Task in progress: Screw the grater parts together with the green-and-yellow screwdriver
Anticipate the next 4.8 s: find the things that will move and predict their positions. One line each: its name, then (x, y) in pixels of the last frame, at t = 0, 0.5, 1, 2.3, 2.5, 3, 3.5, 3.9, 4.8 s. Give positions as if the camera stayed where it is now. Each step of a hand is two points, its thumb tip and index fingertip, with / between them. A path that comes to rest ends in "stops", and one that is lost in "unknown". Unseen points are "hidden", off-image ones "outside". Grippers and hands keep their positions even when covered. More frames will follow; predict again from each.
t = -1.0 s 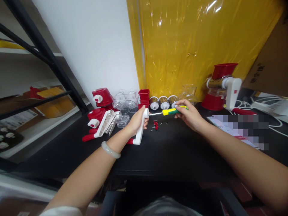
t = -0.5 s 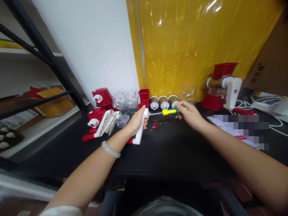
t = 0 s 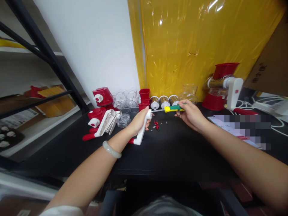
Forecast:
left hand: (150, 105)/(153, 115) (148, 102)/(152, 113) (149, 103)/(151, 116) (149, 103)/(150, 116) (149, 103)/(152, 115) (158, 116)/(149, 112) (157, 120)/(152, 113) (156, 120)/(152, 113) (154, 125)/(152, 121)

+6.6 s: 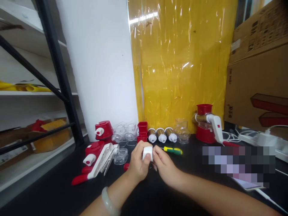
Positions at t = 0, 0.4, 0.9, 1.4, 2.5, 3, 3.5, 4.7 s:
white crank handle with red grip: (148, 155) (148, 154) (146, 153) (138, 149) (143, 163) (143, 161) (142, 161) (138, 161)
left hand: (149, 153)/(152, 149) (149, 153)/(152, 148) (148, 152)/(151, 147) (138, 143)/(142, 140) (150, 142)/(153, 154) (149, 139)/(153, 151) (149, 138)/(153, 151) (146, 140)/(145, 153)
right hand: (151, 150)/(153, 159) (153, 149)/(155, 160) (153, 149)/(155, 161) (160, 142)/(160, 152) (160, 141)/(160, 146) (159, 142)/(161, 145) (158, 142)/(159, 146) (153, 150)/(155, 152)

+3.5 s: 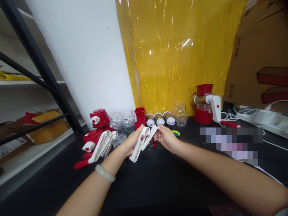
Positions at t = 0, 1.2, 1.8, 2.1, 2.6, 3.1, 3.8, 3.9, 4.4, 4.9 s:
white crank handle with red grip: (139, 145) (136, 146) (140, 150) (139, 151) (142, 149) (141, 148) (142, 149) (142, 149) (142, 147) (143, 142)
flat white handle cover plate: (149, 137) (144, 138) (145, 143) (145, 146) (148, 140) (148, 139) (149, 139) (149, 139) (148, 138) hidden
left hand: (145, 123)/(150, 135) (142, 125)/(142, 137) (148, 127)/(147, 140) (149, 126)/(149, 140) (154, 134)/(155, 144) (150, 145)/(153, 145) (150, 145)/(152, 145) (151, 145)/(152, 145) (150, 143)/(151, 143) (147, 136)/(147, 138)
right hand: (155, 126)/(156, 130) (150, 134)/(152, 136) (148, 147)/(145, 147) (147, 148)/(144, 149) (150, 144)/(148, 146) (150, 144)/(147, 144) (152, 145)/(148, 145) (152, 145)/(147, 145) (153, 139)/(150, 139) (158, 142)/(156, 142)

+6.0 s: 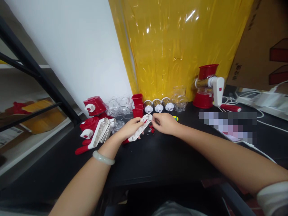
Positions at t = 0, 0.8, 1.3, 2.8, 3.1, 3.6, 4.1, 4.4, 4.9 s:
white crank handle with red grip: (140, 128) (141, 133) (142, 134) (144, 130) (139, 120) (135, 114) (134, 112) (135, 112) (138, 113)
left hand: (147, 122)/(146, 123) (149, 118)/(150, 129) (151, 119)/(150, 131) (152, 126)/(150, 130) (142, 118)/(141, 119) (140, 120)/(136, 117) (141, 120)/(134, 113) (142, 120)/(135, 113) (144, 119)/(140, 112)
right hand: (153, 122)/(154, 123) (149, 128)/(148, 122) (150, 127)/(149, 122) (149, 122)/(149, 117) (148, 113)/(147, 114) (145, 122)/(141, 122) (143, 115)/(143, 113) (142, 113)/(141, 110) (144, 110)/(145, 111)

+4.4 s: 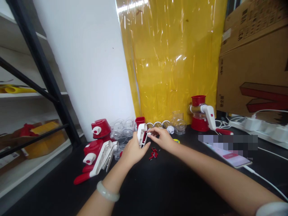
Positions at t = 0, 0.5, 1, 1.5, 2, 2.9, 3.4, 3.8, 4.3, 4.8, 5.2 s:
white crank handle with red grip: (141, 135) (145, 136) (146, 137) (146, 136) (147, 137) (146, 145) (144, 151) (144, 152) (142, 151) (137, 150) (136, 152)
flat white handle cover plate: (145, 139) (148, 136) (149, 138) (149, 138) (149, 138) (148, 144) (146, 150) (146, 151) hidden hidden hidden
left hand: (148, 143)/(141, 136) (149, 142)/(145, 135) (150, 142)/(148, 136) (151, 144)/(148, 136) (151, 144)/(149, 136) (150, 144)/(148, 146) (147, 148)/(144, 150) (147, 153)/(144, 150) (144, 152)/(142, 151) (139, 150)/(136, 149) (137, 152)/(134, 150)
right hand: (148, 136)/(147, 133) (151, 133)/(151, 134) (151, 134)/(151, 135) (151, 135)/(151, 135) (151, 135)/(152, 136) (151, 139)/(148, 129) (149, 143)/(146, 136) (150, 145)/(148, 139) stops

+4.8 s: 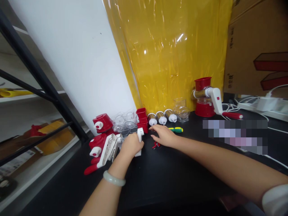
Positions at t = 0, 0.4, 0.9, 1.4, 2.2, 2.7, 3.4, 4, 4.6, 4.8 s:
white crank handle with red grip: (139, 141) (138, 143) (137, 144) (137, 145) (137, 145) (136, 145) (137, 146) (134, 150) stops
left hand: (141, 141)/(138, 139) (140, 143)/(136, 141) (139, 141)/(134, 138) (141, 141)/(133, 137) (139, 140)/(133, 135) (137, 141)/(134, 135) (137, 144)/(137, 137) (139, 129)/(137, 130) (130, 122)/(131, 125) (135, 123)/(135, 127)
right hand: (152, 135)/(149, 131) (152, 136)/(149, 131) (152, 136)/(149, 131) (152, 136)/(149, 131) (152, 136)/(148, 132) (152, 136)/(149, 133) (152, 136)/(149, 133) (153, 133)/(149, 130) (177, 111)/(192, 103) (177, 113)/(190, 106)

